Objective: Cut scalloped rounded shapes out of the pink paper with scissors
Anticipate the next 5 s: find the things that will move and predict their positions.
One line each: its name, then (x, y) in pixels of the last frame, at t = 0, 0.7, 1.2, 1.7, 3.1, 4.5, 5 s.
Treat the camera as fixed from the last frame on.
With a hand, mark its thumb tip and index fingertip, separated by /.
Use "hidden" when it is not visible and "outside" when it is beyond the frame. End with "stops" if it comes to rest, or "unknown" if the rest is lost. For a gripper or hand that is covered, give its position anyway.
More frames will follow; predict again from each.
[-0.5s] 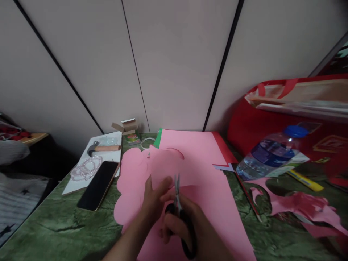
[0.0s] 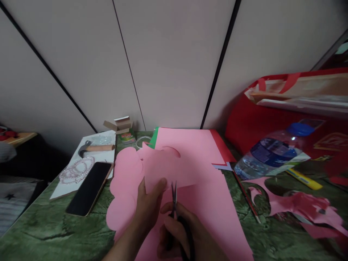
black-handled scissors: (175, 214) (184, 207) stops
partly cut pink paper piece: (171, 172) (177, 173) (177, 178) (176, 180) (176, 179) (175, 178) (175, 177)
left hand: (165, 178)/(162, 176) (173, 185)/(170, 185) (174, 191)/(164, 179) (172, 190)/(157, 176) (172, 190)/(157, 175) (168, 187)/(154, 172) (168, 188)/(156, 174)
right hand: (165, 214)/(161, 212) (173, 205)/(170, 206) (174, 207)/(170, 199) (172, 207)/(172, 204) (172, 204)/(174, 205) (174, 203)/(177, 210) (174, 203)/(178, 210)

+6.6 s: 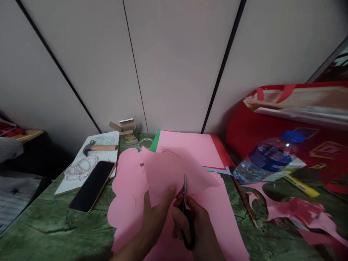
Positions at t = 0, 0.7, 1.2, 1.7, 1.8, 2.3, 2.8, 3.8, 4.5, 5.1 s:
left hand: (172, 182)/(170, 190) (174, 183)/(176, 184) (172, 184)/(171, 185) (174, 186)/(169, 186) (175, 186)/(169, 185) (176, 186)/(172, 186) (174, 187)/(172, 192) (173, 185)/(168, 189) (171, 183)/(164, 183) (171, 184)/(165, 181)
right hand: (170, 204)/(174, 206) (163, 212)/(172, 209) (170, 206)/(172, 202) (169, 209)/(174, 205) (168, 210)/(174, 205) (170, 208)/(173, 205) stops

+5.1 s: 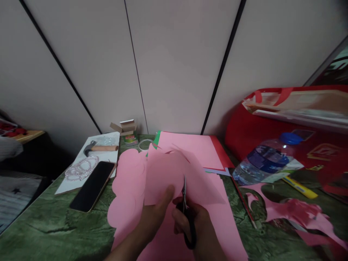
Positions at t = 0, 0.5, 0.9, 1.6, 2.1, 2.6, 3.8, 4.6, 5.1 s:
black-handled scissors: (185, 207) (184, 207) (184, 207) (176, 208) (179, 211) (183, 206) stops
partly cut pink paper piece: (177, 176) (176, 176) (176, 174) (174, 169) (182, 175) (181, 176) stops
left hand: (171, 184)/(165, 181) (170, 183)/(165, 178) (171, 182)/(167, 179) (159, 171)/(164, 169) (164, 175)/(171, 180) (167, 180)/(166, 177) (167, 183)/(164, 185) (166, 185)/(166, 191) (168, 183)/(170, 191)
right hand: (170, 207)/(172, 202) (171, 208)/(172, 204) (168, 207)/(172, 204) (168, 210)/(165, 207) (169, 214)/(167, 207) (171, 209)/(172, 207) stops

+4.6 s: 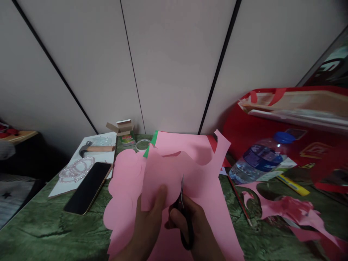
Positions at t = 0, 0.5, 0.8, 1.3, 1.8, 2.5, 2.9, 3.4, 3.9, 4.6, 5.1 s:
partly cut pink paper piece: (177, 178) (176, 177) (175, 177) (174, 176) (176, 178) (175, 178) (175, 179) (173, 177) (172, 183) stops
left hand: (163, 186)/(162, 192) (165, 184)/(167, 192) (162, 183)/(159, 186) (160, 181)/(157, 182) (165, 184)/(162, 183) (165, 183)/(165, 184) (164, 182)/(164, 187) (163, 181)/(163, 191) (170, 191)/(169, 195) (170, 192)/(169, 194) (168, 189)/(167, 188)

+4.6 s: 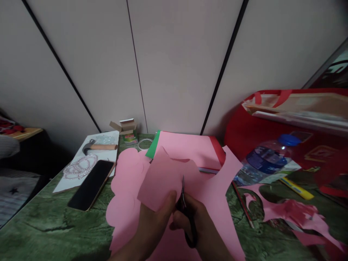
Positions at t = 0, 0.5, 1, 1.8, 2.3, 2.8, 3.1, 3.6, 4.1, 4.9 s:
left hand: (173, 191)/(172, 193) (171, 188)/(170, 187) (169, 186)/(165, 184) (173, 190)/(167, 188) (175, 190)/(172, 193) (173, 190)/(171, 197) (173, 190)/(172, 198) (170, 190)/(168, 194) (171, 190)/(169, 193) (173, 192)/(171, 192)
right hand: (170, 210)/(174, 211) (171, 211)/(175, 214) (170, 212)/(174, 216) (166, 224)/(173, 212) (168, 217)/(172, 213) (170, 217)/(175, 214) (169, 215)/(175, 214) (169, 213)/(174, 215) (167, 221)/(173, 211) (168, 221)/(171, 209)

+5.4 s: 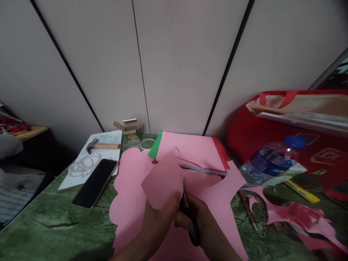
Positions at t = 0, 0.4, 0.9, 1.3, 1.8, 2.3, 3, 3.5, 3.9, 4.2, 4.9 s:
left hand: (177, 192)/(176, 196) (178, 192)/(178, 200) (177, 192)/(177, 199) (178, 192)/(174, 190) (177, 192)/(175, 190) (177, 192)/(176, 195) (175, 190)/(174, 191) (172, 186)/(172, 192) (179, 190)/(173, 187) stops
right hand: (171, 214)/(174, 209) (170, 215)/(174, 211) (172, 213)/(175, 212) (171, 219)/(173, 206) (171, 220)/(175, 207) (171, 216)/(178, 211) (173, 212)/(179, 213) (173, 214)/(179, 215) (172, 216)/(180, 213) (172, 220)/(181, 212) (172, 221)/(180, 213)

